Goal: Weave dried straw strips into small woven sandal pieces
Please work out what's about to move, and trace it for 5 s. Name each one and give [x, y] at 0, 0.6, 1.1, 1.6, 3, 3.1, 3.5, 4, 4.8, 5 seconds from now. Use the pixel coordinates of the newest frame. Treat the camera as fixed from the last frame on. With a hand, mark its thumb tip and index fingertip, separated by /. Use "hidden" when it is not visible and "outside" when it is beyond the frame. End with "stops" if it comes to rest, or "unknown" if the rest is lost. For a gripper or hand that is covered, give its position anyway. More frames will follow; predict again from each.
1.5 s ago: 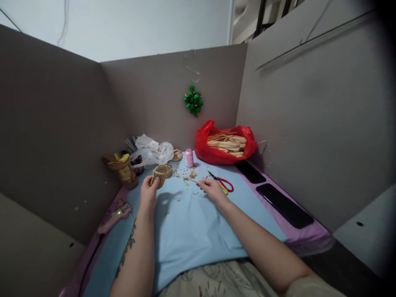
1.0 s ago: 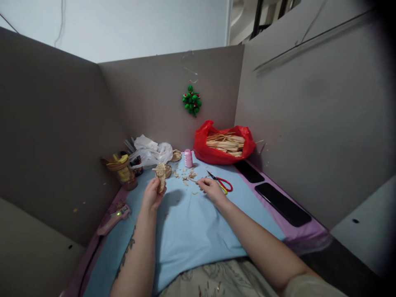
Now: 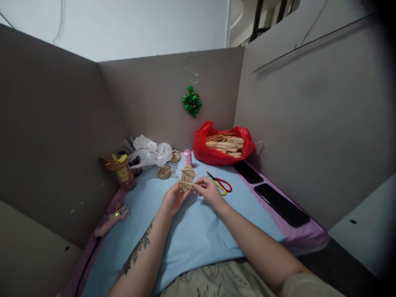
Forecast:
left hand: [183, 184]/[186, 179] [185, 186]/[181, 177] [185, 185]/[182, 179] [187, 185]/[183, 179] [188, 187]/[185, 182] [188, 187]/[185, 182] [188, 187]/[184, 182] [188, 187]/[187, 183] [188, 187]/[186, 179] [190, 190]/[190, 182]
right hand: [194, 186]/[196, 185] [196, 184]/[198, 185] [195, 184]/[195, 182] [196, 184]/[198, 184] [196, 185]/[199, 184] [196, 186]/[199, 184] [197, 185]/[200, 183] [199, 184]/[196, 180] [192, 192]/[191, 196] [191, 192]/[191, 196]

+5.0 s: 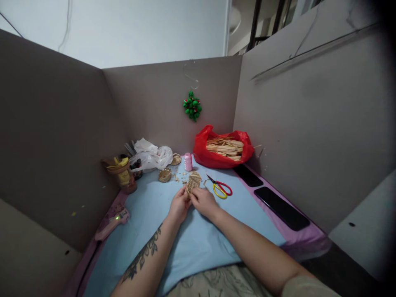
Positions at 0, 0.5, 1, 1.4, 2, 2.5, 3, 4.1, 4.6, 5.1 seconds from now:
woven straw sandal sole: [194, 182] [195, 183] [184, 182] [183, 182] [189, 185] [188, 184] [190, 185] [190, 185] [189, 187] [189, 190]
left hand: [191, 193]/[190, 185] [190, 190]/[193, 190] [180, 186]/[182, 185] [179, 186]/[182, 185] [185, 189]/[188, 188] [184, 189]/[186, 187] [187, 189]/[189, 185] [187, 190]/[188, 194] stops
right hand: [192, 195]/[192, 199] [191, 197]/[191, 200] [192, 197]/[190, 196] [192, 196]/[190, 196] [196, 193]/[192, 196] [193, 191]/[194, 191] [193, 190]/[198, 186] [196, 191]/[199, 185] [195, 191]/[195, 189] [197, 192]/[194, 190]

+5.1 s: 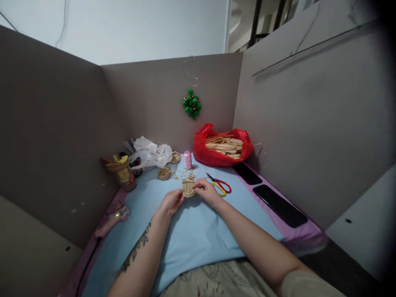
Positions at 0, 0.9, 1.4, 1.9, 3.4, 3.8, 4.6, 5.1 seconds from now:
right hand: [196, 190]/[193, 188] [193, 198]/[191, 198] [192, 199]/[191, 199] [191, 196]/[189, 195] [196, 194]/[191, 194] [196, 194]/[191, 193] [196, 192]/[193, 192] [197, 191]/[194, 191]

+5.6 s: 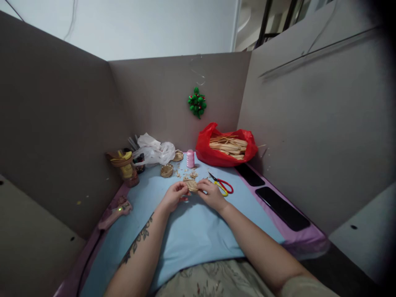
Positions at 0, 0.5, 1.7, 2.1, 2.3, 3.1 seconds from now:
thin twisted straw cord: hidden hidden hidden [175, 182] [160, 183] [157, 172]
left hand: [189, 188]/[187, 189] [189, 187]/[187, 191] [190, 191]/[190, 193] [172, 179]/[171, 179] [158, 181]/[157, 181] [183, 180]/[183, 178]
right hand: [198, 191]/[195, 190] [198, 192]/[194, 192] [194, 193]/[193, 194] [192, 196]/[192, 198] [192, 197]/[192, 199] [231, 166]/[229, 167]

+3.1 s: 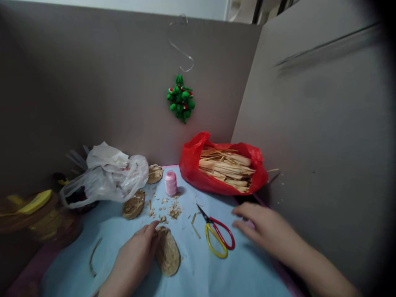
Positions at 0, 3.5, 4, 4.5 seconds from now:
woven straw sandal sole: [166, 251] [164, 237] stops
right hand: [238, 221]/[234, 219] [215, 179]/[209, 163] [214, 162]/[208, 156] [222, 149]/[221, 154]

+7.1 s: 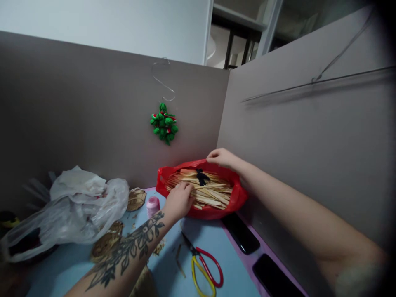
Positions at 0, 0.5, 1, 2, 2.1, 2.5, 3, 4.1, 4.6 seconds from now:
black fabric tie: [202, 177] [202, 162] [202, 167] [211, 174] [212, 174] [215, 177] stops
wide dried husk sheet: hidden hidden hidden [190, 166] [194, 163] [208, 164] [168, 242] [139, 271] [136, 274]
left hand: [193, 198]/[195, 188] [191, 186]/[195, 171] [198, 185]/[197, 181] [167, 159]/[164, 155] [168, 159]/[164, 155] [184, 186]/[179, 185] [171, 233]/[173, 229] [136, 271]/[138, 259] [127, 272]/[128, 273]
right hand: [207, 161]/[206, 163] [204, 158]/[205, 159] [206, 163]/[204, 162] [205, 165]/[203, 165] [208, 158]/[206, 159] [220, 161]/[220, 164] [186, 235]/[183, 233] [147, 271]/[146, 263] [166, 240]/[169, 239]

